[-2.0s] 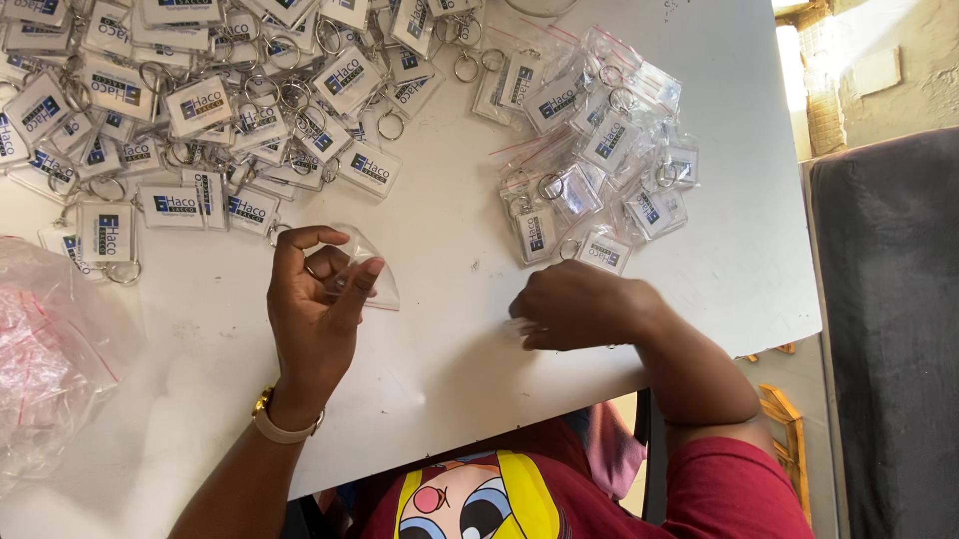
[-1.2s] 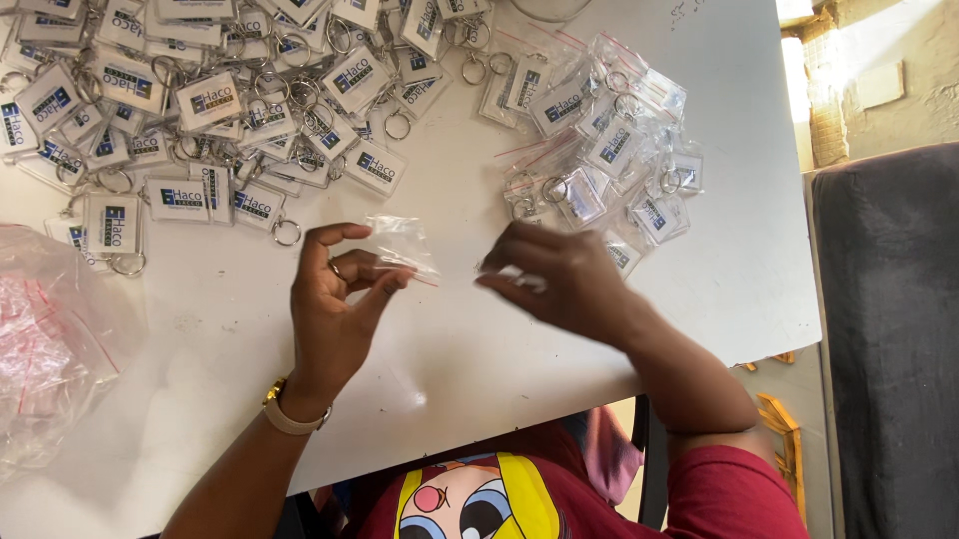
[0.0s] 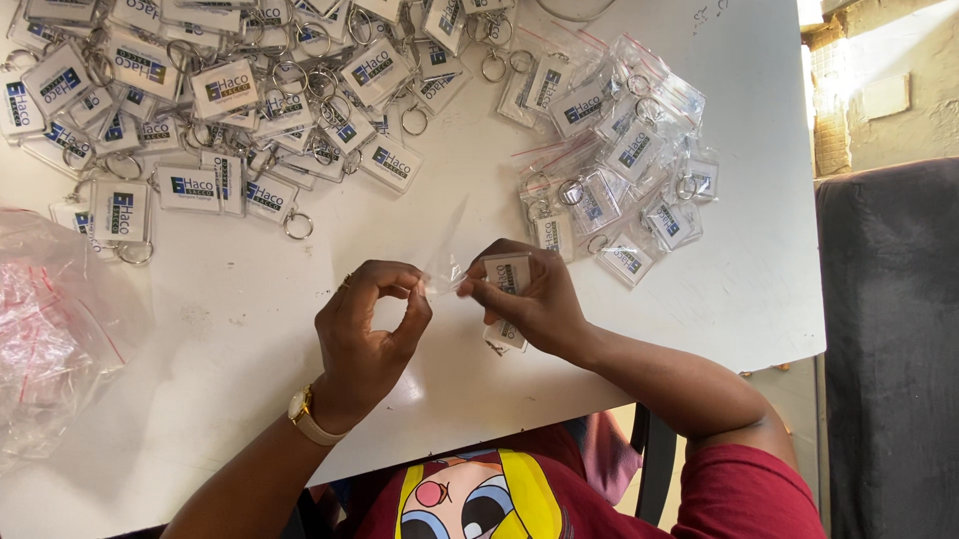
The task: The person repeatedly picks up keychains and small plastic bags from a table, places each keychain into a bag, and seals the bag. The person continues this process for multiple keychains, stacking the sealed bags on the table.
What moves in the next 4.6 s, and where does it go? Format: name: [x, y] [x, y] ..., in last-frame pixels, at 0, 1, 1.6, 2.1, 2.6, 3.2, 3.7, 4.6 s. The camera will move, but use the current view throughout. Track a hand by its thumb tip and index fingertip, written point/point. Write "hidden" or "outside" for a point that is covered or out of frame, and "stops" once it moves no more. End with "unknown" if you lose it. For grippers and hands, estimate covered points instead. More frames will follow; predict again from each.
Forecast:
small clear zip bag: [445, 258] [399, 247] [405, 246] [428, 270] [436, 273] [437, 268] [446, 299] [444, 312]
clear Haco keychain: [506, 275] [444, 314] [453, 287] [441, 276] [439, 269] [439, 280] [449, 303] [438, 314]
clear Haco keychain: [506, 329] [433, 341] stops
left hand: [418, 283]/[416, 287] [396, 267]/[399, 282] [405, 266]/[406, 283] [421, 276]/[419, 282] [423, 278]/[424, 280] [421, 284]/[421, 286] [446, 320]/[433, 278] [441, 302]/[444, 312]
right hand: [460, 291]/[467, 284] [457, 312]/[462, 317] [467, 295]/[475, 301] [448, 303]/[462, 299] [455, 299]/[465, 294] [463, 296]/[463, 277] [462, 299]/[468, 296] [455, 311]/[457, 306]

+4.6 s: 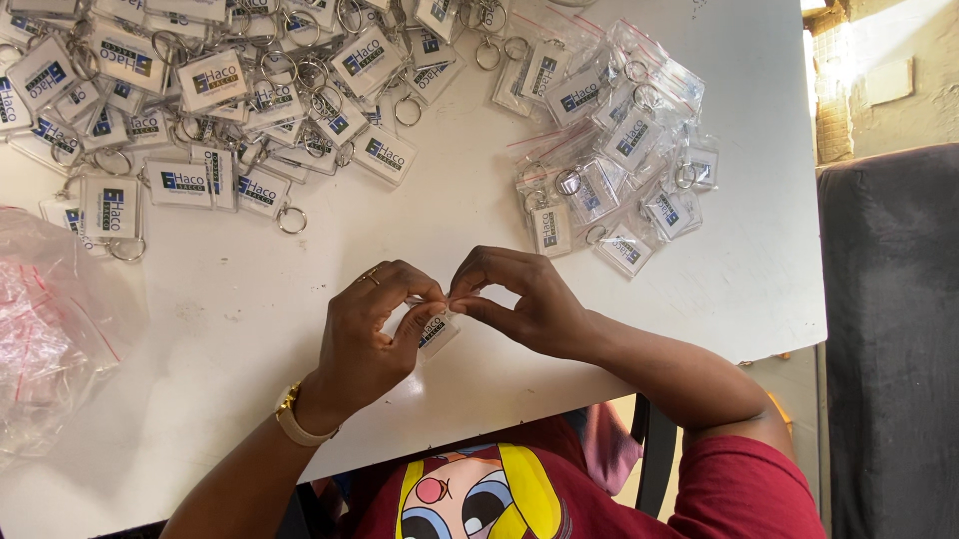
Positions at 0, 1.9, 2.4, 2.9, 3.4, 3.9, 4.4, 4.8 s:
clear Haco keychain: [435, 332] [384, 367] [417, 369] [418, 318] [494, 222] [540, 231] [535, 245] [532, 255]
bunch of small zip bags: hidden hidden hidden hidden [425, 316] [444, 300] stops
crumpled clear zip bags: hidden hidden hidden hidden [257, 339] [257, 339] [386, 334] [388, 334]
large pinkish plastic bag: [57, 329] [57, 329] [67, 299] [75, 275] [62, 323] stops
left hand: [437, 296]/[441, 306] [194, 229]/[143, 248] unknown
right hand: [452, 305]/[454, 299] [420, 368]/[368, 366] [431, 366]/[411, 360] [431, 332]/[409, 314] [475, 232]/[487, 220] [526, 229]/[542, 229] [485, 330]/[479, 241] [517, 250]/[532, 239]

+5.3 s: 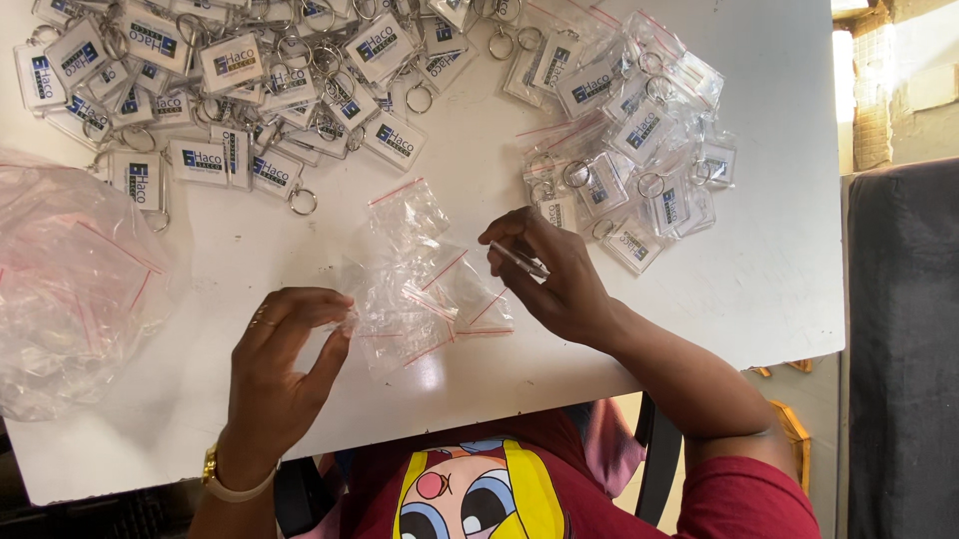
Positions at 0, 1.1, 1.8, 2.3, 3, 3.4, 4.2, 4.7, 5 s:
clear Haco keychain: [518, 260] [527, 254] [492, 280] [471, 294] [442, 256] [424, 270] [455, 280] stops
small clear zip bag: [345, 311] [461, 252] [427, 267] [427, 286] [436, 260] [422, 275] [460, 278] stops
left hand: [344, 324]/[350, 309] [376, 265]/[419, 231] [406, 253]/[406, 261] [431, 278]/[425, 269] [426, 261]/[421, 262] [412, 262]/[409, 272] [441, 284]/[441, 281] [441, 284]/[440, 271] [442, 283]/[442, 283]
right hand: [497, 254]/[489, 246] [485, 262]/[494, 271] [474, 301]/[467, 265] [463, 302]/[468, 303] [457, 315]/[450, 242] [467, 298]/[466, 246] [481, 273]/[481, 271] [476, 281]/[475, 278] [471, 283]/[475, 283]

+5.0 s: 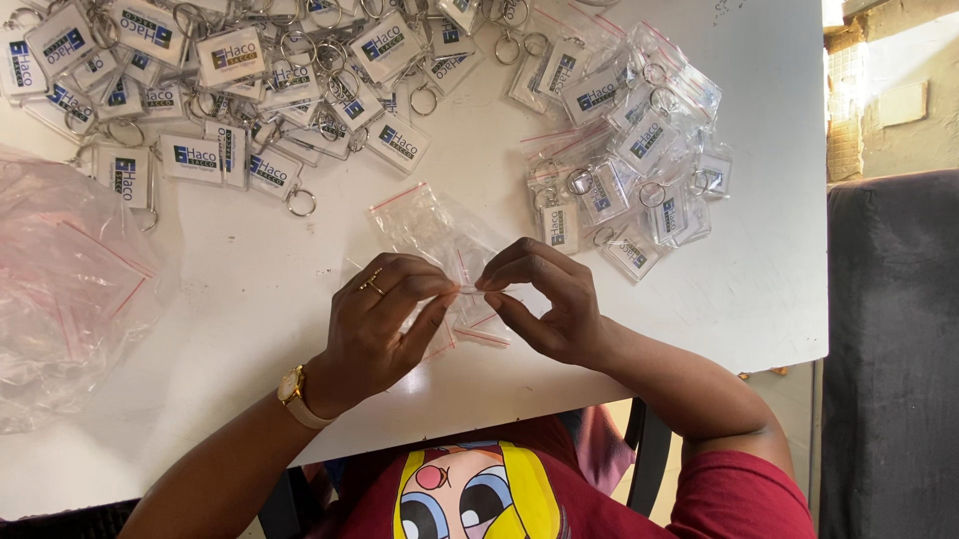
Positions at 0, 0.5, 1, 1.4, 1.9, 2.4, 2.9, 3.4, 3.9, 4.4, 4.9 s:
clear Haco keychain: [468, 284] [468, 297] [468, 310] [468, 297] [465, 289] [468, 294] [470, 291] [481, 286] [611, 239] hidden hidden
small clear zip bag: [469, 289] [473, 310] [470, 308] [469, 300] [466, 292] [468, 296] [471, 294] [478, 288] [611, 239] hidden hidden
left hand: [454, 292]/[454, 292] [467, 309]/[470, 311] [456, 306]/[452, 315] [455, 303]/[454, 298] [437, 282]/[443, 284] [458, 300]/[455, 295] [451, 305]/[451, 310] [437, 302]/[437, 308] [429, 284]/[423, 262] [338, 198]/[332, 172] [342, 186]/[260, 125]
right hand: [482, 292]/[487, 292] [474, 312]/[479, 311] [471, 308]/[473, 300] [483, 305]/[489, 298] [485, 299]/[497, 295] [481, 308]/[490, 303] [485, 303]/[491, 296] [495, 295]/[502, 294] [635, 228]/[634, 214] [701, 156]/[706, 166] [498, 253]/[508, 252]

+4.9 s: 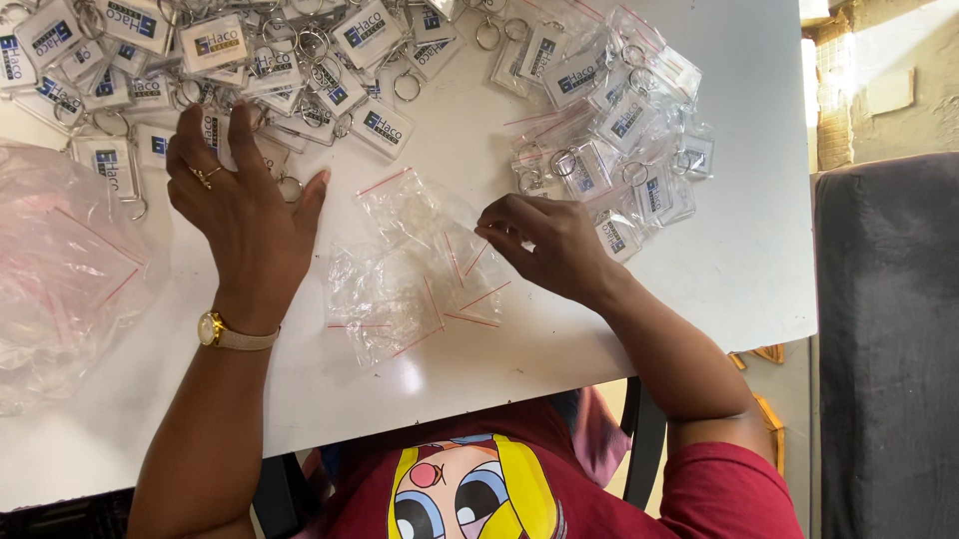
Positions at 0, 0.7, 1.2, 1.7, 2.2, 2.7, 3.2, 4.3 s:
bunch of Haco keychains: [202, 147] [223, 155] [222, 155] [221, 155] [427, 310] [425, 288] [393, 244] [518, 225]
clear Haco keychain: hidden hidden hidden hidden hidden hidden [378, 242] [400, 250]
left hand: [326, 170]/[241, 107] [298, 159]/[188, 121] [194, 180]/[173, 116] [222, 192]/[212, 140] [426, 258]/[466, 257] [429, 262]/[459, 261] [410, 252]/[421, 218] [412, 247]/[410, 239]
right hand: [480, 229]/[490, 229] [487, 220]/[497, 216] [489, 213]/[496, 209] [489, 214]/[498, 210] [453, 288]/[432, 244] [480, 257]/[480, 247] [504, 231]/[510, 200] [537, 214]/[513, 193]

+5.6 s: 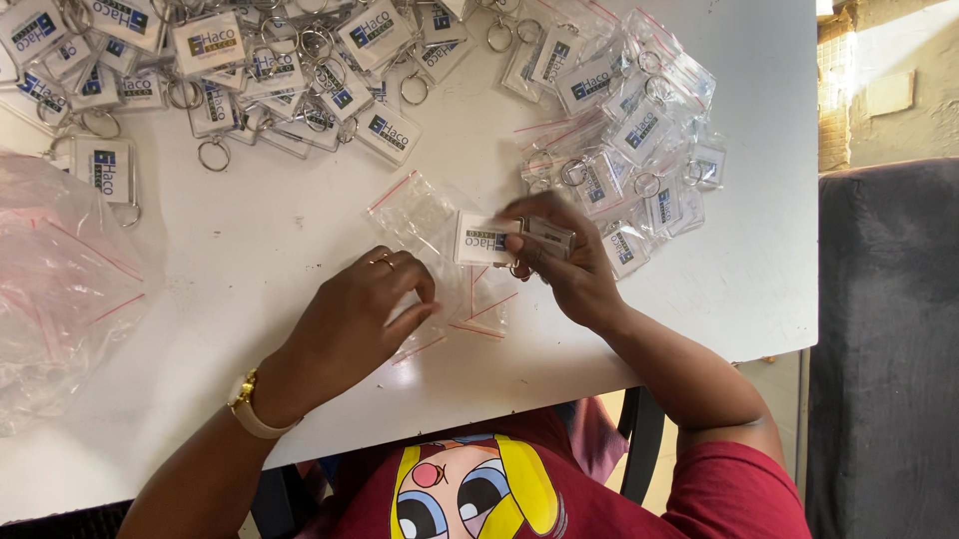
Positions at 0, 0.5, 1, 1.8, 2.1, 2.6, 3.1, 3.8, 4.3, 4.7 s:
bunch of Haco keychains: [548, 237] [520, 279] [530, 281] [529, 278] [550, 304] [529, 306] [530, 301] [527, 313] [537, 300] [529, 306]
clear Haco keychain: [487, 240] [459, 261] [468, 255] [467, 247] [477, 276] [466, 271] [469, 264] [466, 274] [452, 279] [460, 282]
small clear zip bag: [436, 307] [451, 291] [455, 281] [436, 281] [392, 252] [405, 248] [444, 278] [449, 281] [450, 278] [459, 279]
left hand: [430, 308]/[425, 304] [447, 288]/[424, 270] [477, 317]/[442, 306] [431, 288]/[427, 289] [404, 263]/[402, 267] [400, 256]/[400, 262] [425, 273]/[421, 278] [432, 277]/[428, 282] [432, 293]/[425, 294] [438, 293]/[433, 289]
right hand: [506, 239]/[501, 213] [463, 293]/[462, 287] [474, 293]/[486, 287] [471, 285]/[483, 279] [493, 312]/[496, 304] [477, 297]/[481, 298] [482, 283]/[484, 284] [477, 294]/[478, 295] [480, 308]/[491, 258] [477, 305]/[472, 294]

